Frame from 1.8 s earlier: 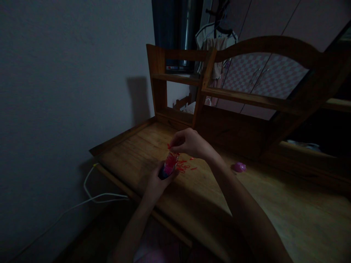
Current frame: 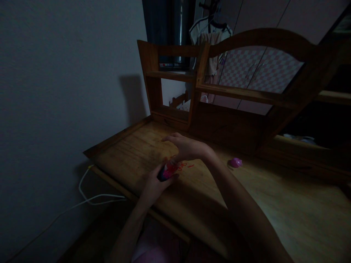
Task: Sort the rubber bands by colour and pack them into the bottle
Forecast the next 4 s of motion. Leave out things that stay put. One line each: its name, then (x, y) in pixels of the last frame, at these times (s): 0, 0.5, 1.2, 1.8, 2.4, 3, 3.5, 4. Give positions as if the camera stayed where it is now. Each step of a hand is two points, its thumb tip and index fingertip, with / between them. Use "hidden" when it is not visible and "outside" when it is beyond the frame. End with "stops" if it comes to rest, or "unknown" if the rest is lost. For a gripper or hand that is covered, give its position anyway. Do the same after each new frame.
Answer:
clear bottle of coloured rubber bands: (167, 171) (166, 170) (168, 171) (161, 165) (150, 162) (159, 163) (164, 165) (159, 165)
bunch of red rubber bands: hidden hidden hidden hidden (177, 157) (175, 163) (167, 135) (159, 150)
left hand: (176, 174)/(171, 164) (176, 174)/(171, 164) (178, 174)/(172, 163) (170, 167)/(165, 161) (160, 162)/(156, 158) (167, 165)/(162, 159) (172, 169)/(166, 163) (170, 166)/(164, 162)
right hand: (173, 162)/(161, 142) (174, 161)/(162, 144) (175, 163)/(163, 151) (185, 142)/(181, 139) (177, 169)/(176, 163) (176, 167)/(174, 164) (166, 137)/(167, 136) (161, 150)/(159, 148)

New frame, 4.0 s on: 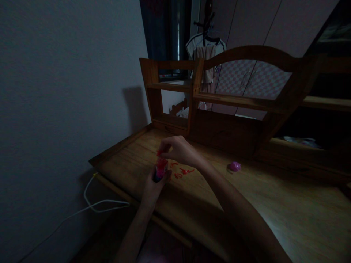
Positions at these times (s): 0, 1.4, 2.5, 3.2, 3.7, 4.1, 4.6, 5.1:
clear bottle of coloured rubber bands: (160, 170) (168, 176) (152, 167) (152, 168) (146, 169) (146, 169) (147, 169) (151, 168)
bunch of red rubber bands: (160, 156) (172, 170) hidden hidden hidden hidden hidden hidden
bunch of red rubber bands: (182, 172) (182, 172) (182, 172) (182, 172) (182, 172) (177, 174) (175, 179) (172, 178)
left hand: (170, 171)/(165, 167) (178, 179)/(172, 169) (162, 169)/(158, 164) (162, 168)/(157, 164) (153, 168)/(150, 164) (155, 168)/(151, 163) (156, 167)/(152, 163) (160, 168)/(156, 163)
right hand: (162, 155)/(160, 154) (173, 169)/(165, 157) (163, 166)/(162, 168) (187, 152)/(187, 153) (189, 160)/(192, 164) (178, 165)/(179, 169) (174, 181)/(169, 173) (171, 180)/(168, 171)

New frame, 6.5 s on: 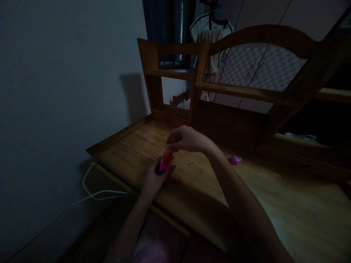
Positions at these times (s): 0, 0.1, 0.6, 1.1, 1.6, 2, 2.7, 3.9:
clear bottle of coloured rubber bands: (165, 162) (165, 162) (165, 162) (166, 162) (167, 166) (156, 160) (150, 159) (163, 161)
red rubber band: hidden hidden hidden hidden hidden (170, 172) (169, 172) (176, 151)
left hand: (174, 166)/(169, 161) (174, 166)/(169, 161) (174, 166)/(169, 161) (174, 166)/(169, 160) (177, 169)/(172, 161) (166, 162)/(160, 158) (160, 160)/(156, 156) (171, 164)/(165, 159)
right hand: (170, 149)/(168, 146) (172, 148)/(169, 144) (175, 149)/(172, 147) (172, 143)/(171, 144) (172, 158)/(165, 150) (175, 144)/(171, 137) (175, 169)/(168, 167) (182, 154)/(180, 152)

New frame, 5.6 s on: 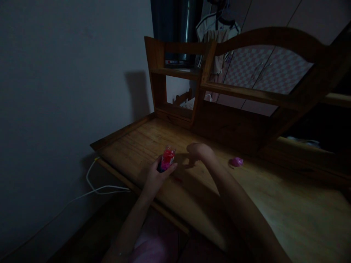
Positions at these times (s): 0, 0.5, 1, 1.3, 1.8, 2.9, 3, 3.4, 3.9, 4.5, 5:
clear bottle of coloured rubber bands: (167, 159) (159, 157) (160, 157) (159, 156) (159, 156) (159, 156) (159, 156) (168, 161) (173, 165) stops
small bunch of red rubber bands: (178, 180) hidden hidden hidden hidden hidden hidden (195, 148) (182, 155) hidden hidden
left hand: (175, 164)/(171, 158) (169, 160)/(165, 155) (169, 159)/(165, 155) (169, 159)/(165, 154) (169, 159)/(165, 155) (168, 159)/(165, 156) (168, 159)/(165, 156) (177, 166)/(172, 159) (182, 172)/(178, 162) stops
right hand: (194, 167)/(192, 161) (183, 184)/(183, 177) unknown

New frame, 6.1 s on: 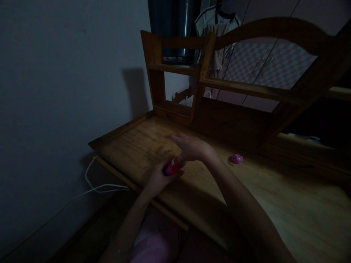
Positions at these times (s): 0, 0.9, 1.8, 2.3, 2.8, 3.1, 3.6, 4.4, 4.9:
clear bottle of coloured rubber bands: (172, 167) (173, 163) (174, 164) (172, 161) (220, 188) (236, 176) (211, 142) (248, 163) (291, 162)
left hand: (183, 172)/(177, 160) (181, 169)/(176, 160) (182, 169)/(177, 160) (181, 167)/(176, 160) (229, 199)/(231, 178) (238, 184)/(246, 171) (216, 141)/(217, 145) (251, 165)/(253, 155) (240, 164)/(242, 159)
right hand: (179, 163)/(166, 136) (184, 154)/(173, 140) (185, 154)/(173, 140) (201, 122)/(195, 124) (280, 226)/(250, 194) (282, 215)/(255, 181) (255, 178)/(253, 163) (244, 176)/(251, 162) (282, 168)/(286, 166)

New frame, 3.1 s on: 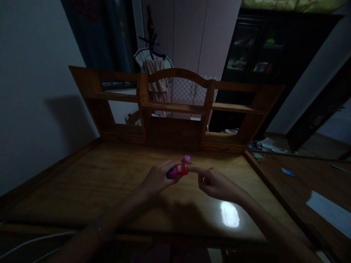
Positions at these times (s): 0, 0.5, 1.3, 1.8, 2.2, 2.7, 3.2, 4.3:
clear bottle of coloured rubber bands: (177, 172) (161, 152) (186, 159) (210, 149) (191, 160) (188, 162) (189, 161) (189, 164)
pink bottle cap: (187, 159) (187, 159) (186, 159) (185, 159) (173, 157) (174, 158) (175, 158) (174, 163)
left hand: (180, 177)/(183, 165) (163, 151)/(167, 153) (187, 160)/(189, 153) (188, 162)/(188, 158) (173, 155)/(173, 155) (174, 159)/(174, 156) (176, 162)/(176, 157) (179, 168)/(179, 157)
right hand: (203, 184)/(186, 169) (196, 168)/(192, 158) (186, 170)/(188, 158) (207, 155)/(210, 153) (196, 168)/(196, 158) (193, 169)/(193, 159) (194, 167)/(193, 158) (194, 164)/(192, 163)

